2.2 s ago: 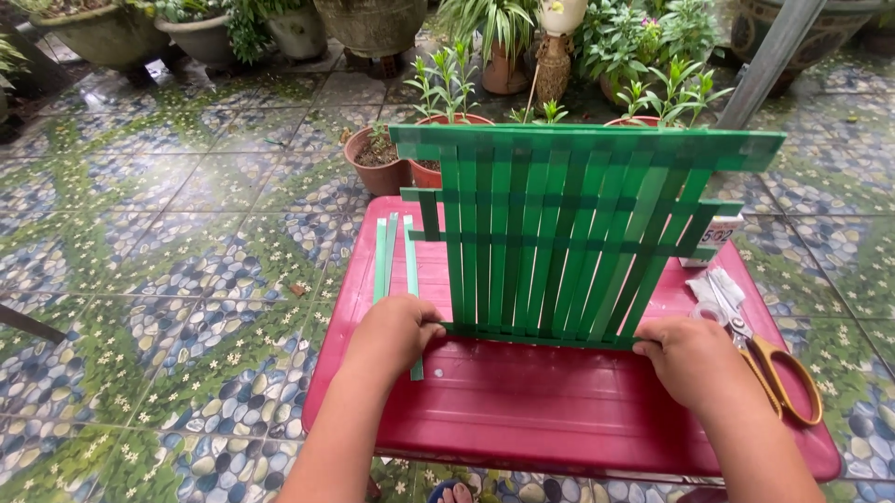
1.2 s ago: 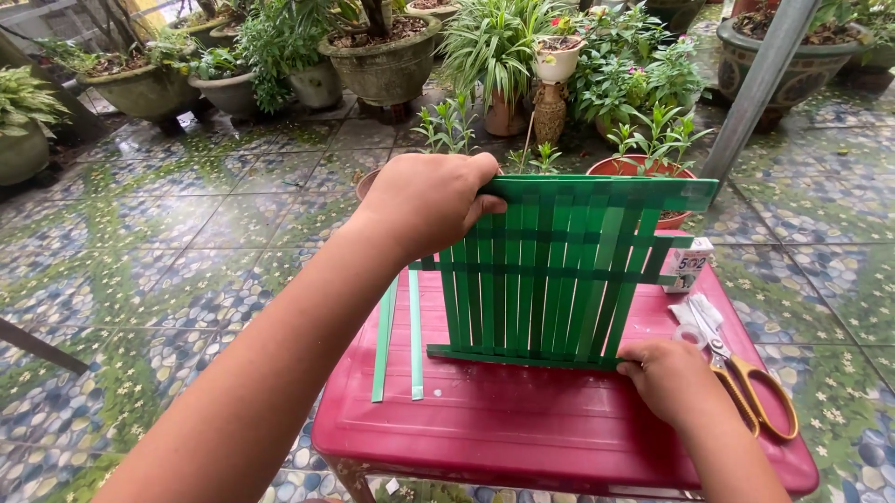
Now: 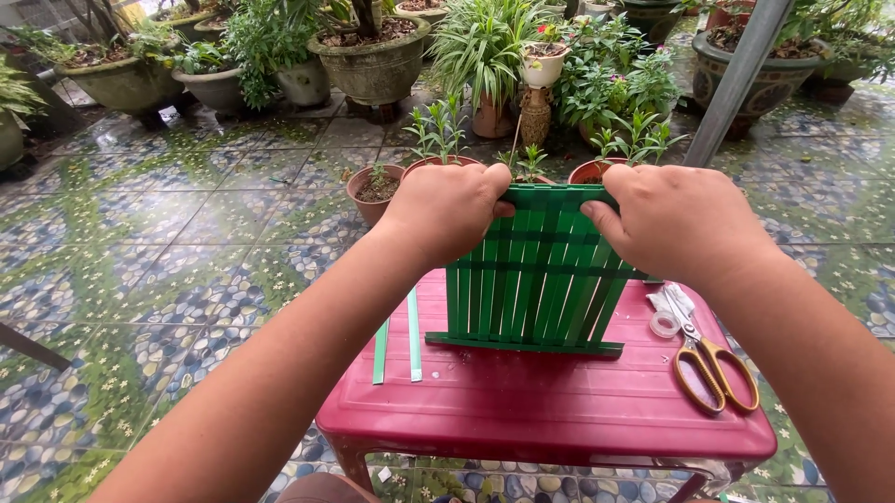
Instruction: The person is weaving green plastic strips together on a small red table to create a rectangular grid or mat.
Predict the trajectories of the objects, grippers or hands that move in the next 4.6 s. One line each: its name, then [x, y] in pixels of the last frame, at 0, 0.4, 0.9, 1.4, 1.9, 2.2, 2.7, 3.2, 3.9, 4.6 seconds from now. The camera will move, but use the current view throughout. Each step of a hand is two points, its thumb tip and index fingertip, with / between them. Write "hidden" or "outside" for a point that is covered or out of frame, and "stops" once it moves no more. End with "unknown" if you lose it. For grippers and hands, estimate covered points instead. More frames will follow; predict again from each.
left hand: [509, 202]/[485, 199] [509, 207]/[487, 198] [508, 208]/[485, 199] [534, 211]/[527, 193] [532, 210]/[559, 158] [533, 215]/[551, 177] [519, 218]/[517, 160] [500, 211]/[484, 189] [415, 217]/[432, 201] [421, 215]/[421, 194]
right hand: [591, 206]/[628, 210] [574, 212]/[618, 210] [573, 212]/[620, 213] [551, 214]/[581, 208] [568, 213]/[580, 184] [566, 216]/[565, 179] [560, 214]/[556, 173] [559, 210]/[574, 196] [670, 222]/[672, 211] [672, 222]/[671, 223]

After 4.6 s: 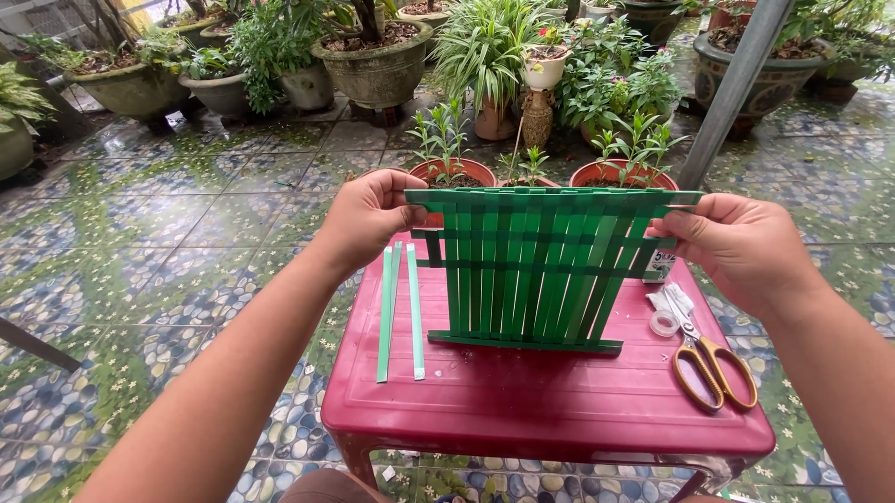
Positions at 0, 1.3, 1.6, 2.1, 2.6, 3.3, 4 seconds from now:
left hand: [425, 213]/[424, 193] [434, 212]/[432, 212] [433, 208]/[433, 210] [436, 213]/[434, 200] [406, 201]/[415, 206] [453, 214]/[449, 197] [524, 192]/[518, 198]
right hand: [668, 219]/[667, 220] [659, 215]/[650, 211] [660, 214]/[653, 213] [659, 209]/[649, 202] [668, 218]/[681, 196] [656, 219]/[655, 177] [570, 194]/[572, 194]

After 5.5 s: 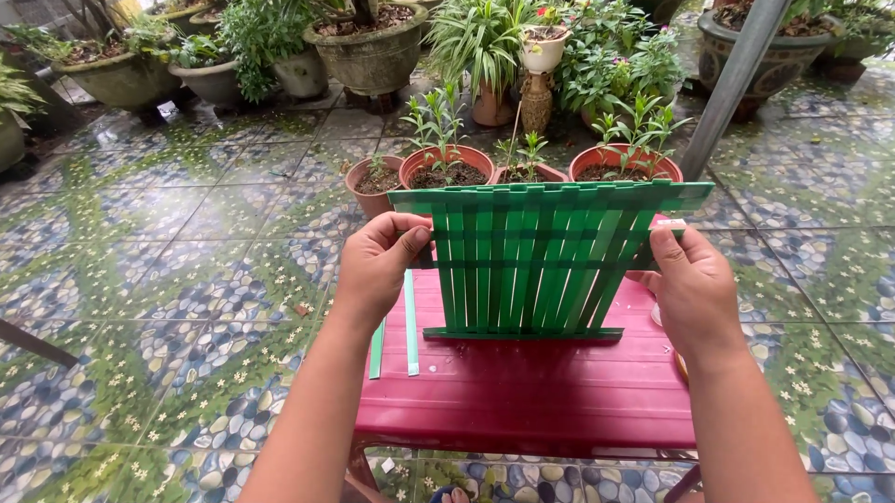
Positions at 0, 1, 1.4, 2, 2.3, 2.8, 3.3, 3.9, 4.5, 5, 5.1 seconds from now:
green woven plastic strip mat: [534, 261] [528, 265] [532, 267] [531, 265] [529, 265] [526, 286] [521, 298] [522, 290] [515, 295] [491, 254] [486, 256]
left hand: [427, 231]/[429, 228] [421, 254]/[426, 254] [425, 263]/[430, 263] [426, 260]/[430, 260] [425, 259]/[429, 260] [422, 263]/[432, 275] [420, 287]/[431, 275] [419, 294]/[427, 283] [405, 279]/[417, 278] [424, 284]/[443, 275] [420, 290]/[439, 282]
right hand: [659, 228]/[639, 228] [644, 248]/[621, 263] [643, 244]/[621, 254] [638, 249]/[614, 260] [638, 249]/[615, 258] [634, 265]/[612, 279] [629, 275]/[606, 271] [630, 273]/[609, 263] [615, 282]/[597, 279] [562, 297]/[564, 279] [558, 322]/[542, 276]

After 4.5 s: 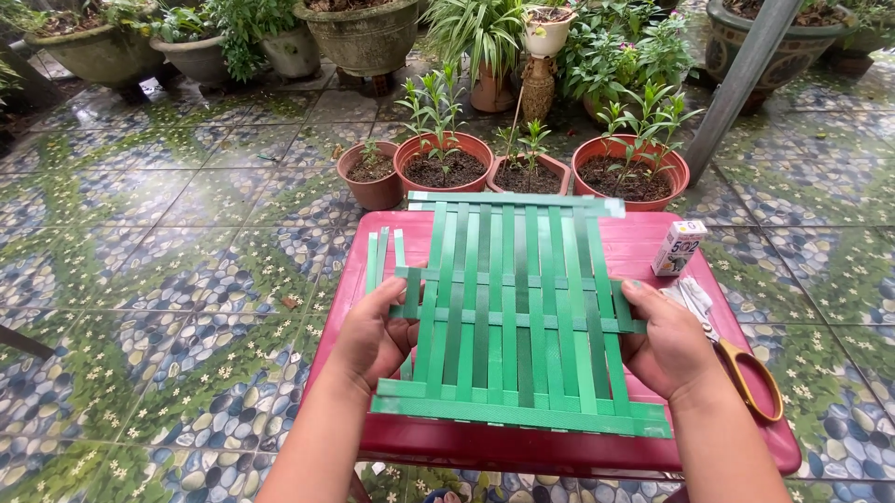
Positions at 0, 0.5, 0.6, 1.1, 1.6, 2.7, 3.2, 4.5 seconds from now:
green woven plastic strip mat: [520, 300] [496, 257] [492, 259] [494, 294] [497, 300] [560, 281] [566, 273] [583, 280]
left hand: [401, 282]/[414, 281] [423, 290]/[443, 279] [417, 295]/[438, 285] [360, 278]/[410, 269] [376, 280]/[416, 276] [417, 289]/[423, 268] [455, 282]/[465, 280] [479, 276]/[476, 272]
right hand: [629, 288]/[610, 284] [573, 305]/[575, 285] [572, 337]/[553, 284] [667, 287]/[607, 277] [606, 290]/[582, 284] [579, 199]/[583, 183] [772, 269]/[790, 241] [711, 275]/[708, 263]

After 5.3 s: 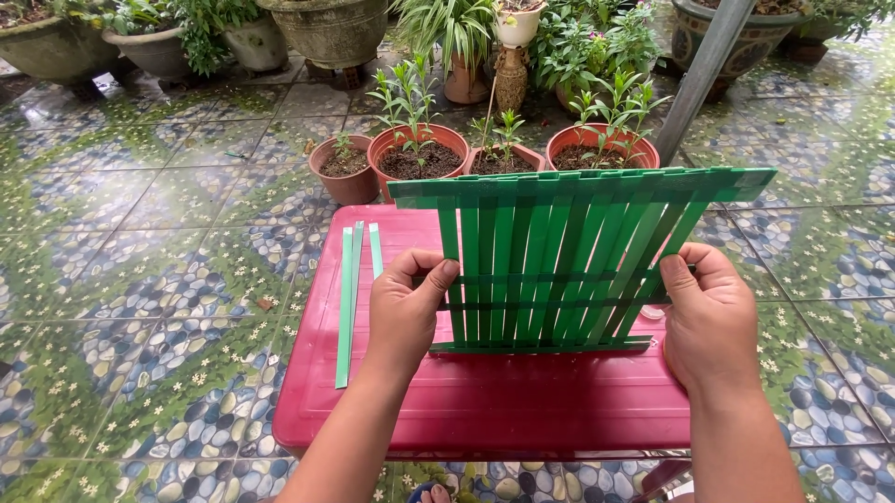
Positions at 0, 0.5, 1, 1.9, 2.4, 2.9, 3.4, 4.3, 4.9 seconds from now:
green woven plastic strip mat: [557, 268] [553, 265] [553, 265] [557, 186] [460, 183] [527, 223] [500, 250] [500, 254] [494, 254]
left hand: [455, 264]/[450, 270] [453, 264]/[448, 269] [453, 266]/[448, 271] [441, 153]/[444, 146] [430, 297]/[448, 271] [385, 306]/[359, 289] [371, 265]/[380, 238] [365, 248]/[388, 264] [308, 167]/[336, 174]
right hand: [669, 258]/[668, 255] [662, 262]/[661, 260] [663, 266]/[665, 254] [803, 271]/[820, 247] [596, 307]/[581, 251] [600, 296]/[596, 278] [585, 286]/[590, 261] [636, 238]/[594, 243] [638, 235]/[620, 230]

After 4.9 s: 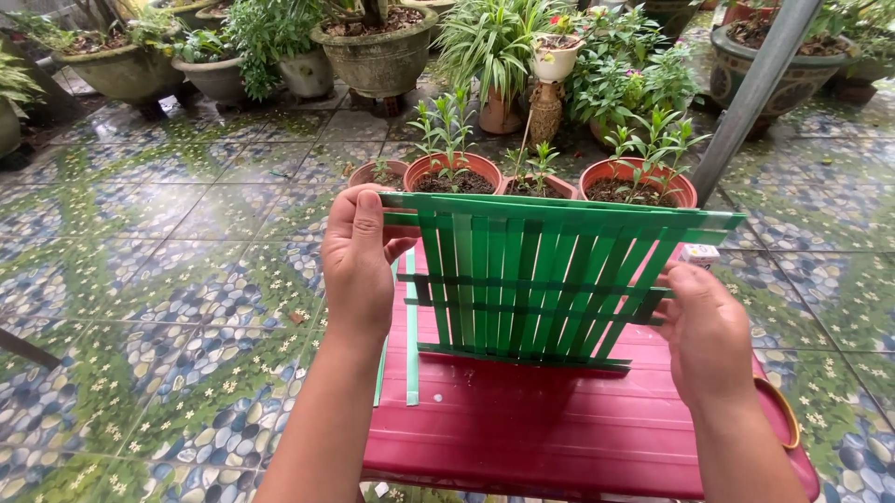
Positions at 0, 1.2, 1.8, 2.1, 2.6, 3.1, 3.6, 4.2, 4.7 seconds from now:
green woven plastic strip mat: [533, 285] [536, 290] [534, 293] [538, 298] [533, 301] [538, 322] [535, 319] [538, 310] [547, 336]
left hand: [366, 195]/[390, 202] [374, 195]/[409, 203] [367, 189]/[405, 199] [377, 195]/[412, 203] [373, 273]/[385, 258] [404, 310]/[425, 309] [407, 300]/[433, 319] [411, 292]/[434, 309] [445, 321]/[444, 324]
right hand: [679, 274]/[659, 267] [730, 200]/[689, 206] [733, 202]/[690, 211] [743, 216]/[699, 223] [730, 277]/[679, 272] [673, 304]/[635, 285] [650, 308]/[624, 311] [681, 280]/[618, 301] [645, 307]/[632, 312]

